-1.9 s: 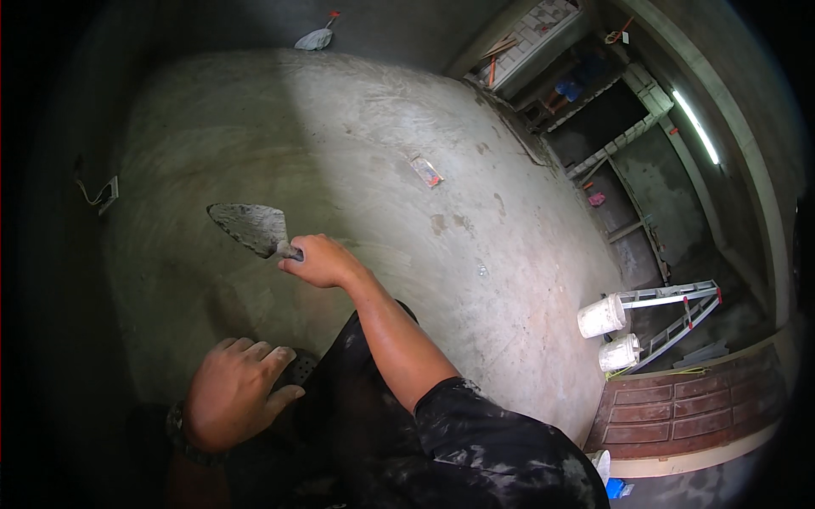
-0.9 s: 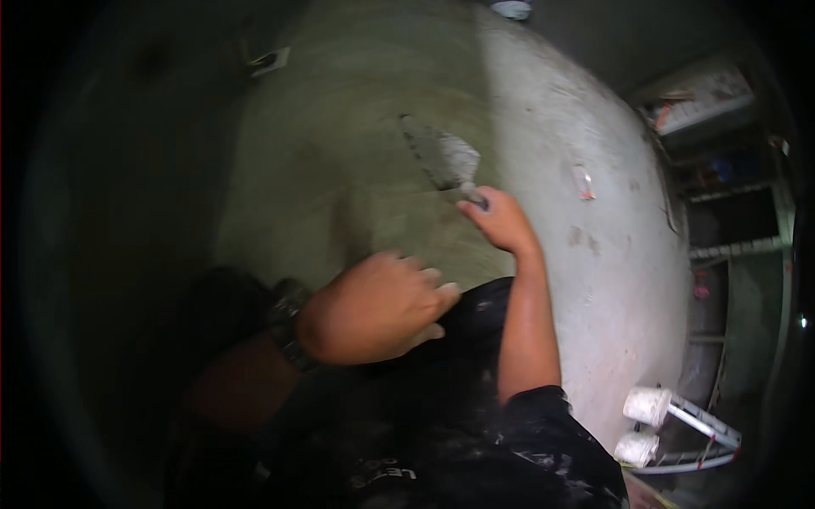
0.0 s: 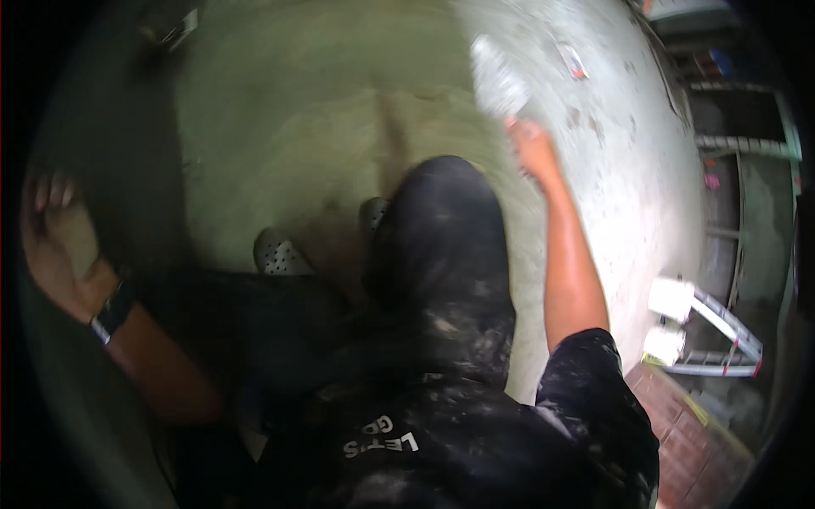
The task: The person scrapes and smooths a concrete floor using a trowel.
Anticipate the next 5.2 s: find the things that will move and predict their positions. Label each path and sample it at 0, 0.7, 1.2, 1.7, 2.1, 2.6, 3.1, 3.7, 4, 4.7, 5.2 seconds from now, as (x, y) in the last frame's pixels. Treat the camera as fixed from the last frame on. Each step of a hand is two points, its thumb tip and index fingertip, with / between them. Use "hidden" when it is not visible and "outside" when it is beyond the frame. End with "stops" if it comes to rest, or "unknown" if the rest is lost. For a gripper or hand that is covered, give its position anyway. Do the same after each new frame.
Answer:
pointed metal trowel: (500, 85) (446, 232) (455, 218) (432, 220) (463, 222) (494, 206) (457, 216) (453, 222) (450, 223) (465, 223) (474, 221)
right hand: (507, 119)/(513, 136) (452, 231)/(451, 244) (454, 236)/(458, 245) (443, 240)/(446, 245) (467, 242)/(469, 254) (483, 230)/(484, 237) (468, 228)/(470, 242) (464, 239)/(467, 249) (463, 239)/(465, 251) (468, 245)/(469, 257) (476, 239)/(474, 250)

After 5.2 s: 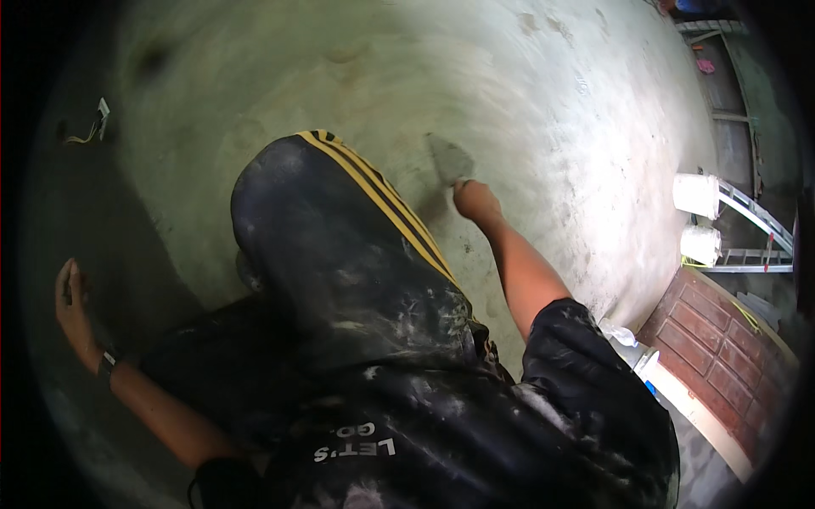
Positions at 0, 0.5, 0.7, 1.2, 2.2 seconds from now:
pointed metal trowel: (451, 162) (482, 147) (421, 169) (415, 209) (430, 173)
left hand: (73, 269)/(70, 263) (75, 253)/(73, 244) (76, 267)/(74, 259) (74, 261)/(73, 254) (78, 257)/(76, 248)
right hand: (457, 181)/(462, 193) (475, 171)/(474, 179) (440, 182)/(450, 196) (428, 208)/(436, 213) (431, 194)/(436, 209)

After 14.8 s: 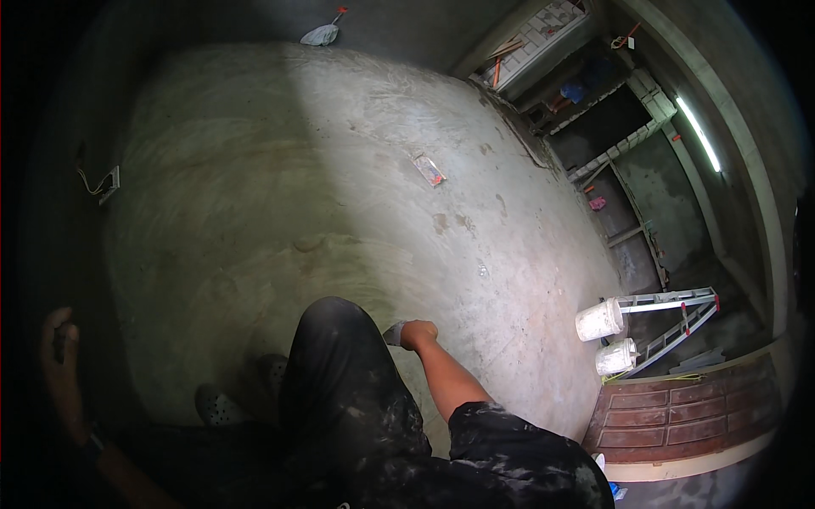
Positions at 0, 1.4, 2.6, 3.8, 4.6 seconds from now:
pointed metal trowel: (395, 335) (412, 349) (415, 349) (335, 334) (354, 313)
left hand: (68, 327)/(65, 314) (66, 332)/(61, 316) (75, 301)/(68, 289) (77, 317)/(70, 306) (76, 312)/(71, 303)
right hand: (407, 337)/(409, 337) (414, 353)/(425, 360) (400, 365)/(401, 370) (354, 354)/(356, 353) (361, 336)/(363, 347)

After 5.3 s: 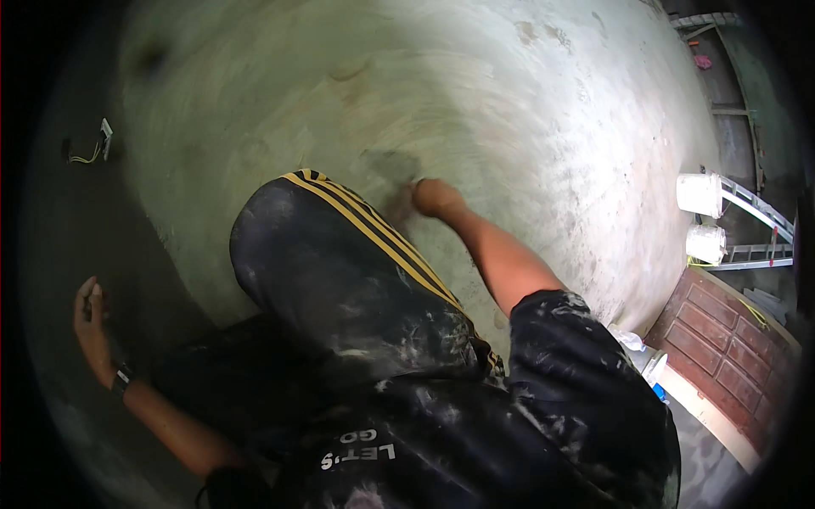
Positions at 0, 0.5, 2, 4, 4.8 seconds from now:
pointed metal trowel: (395, 168) (443, 141) (518, 40) (311, 158) hidden
left hand: (94, 286)/(93, 279) (92, 280)/(90, 273) (84, 264)/(80, 246) (71, 216)/(74, 208) (168, 406)/(138, 309)
right hand: (410, 185)/(422, 195) (440, 178)/(439, 180) (538, 75)/(534, 100) (316, 186)/(328, 182) (354, 144)/(365, 146)

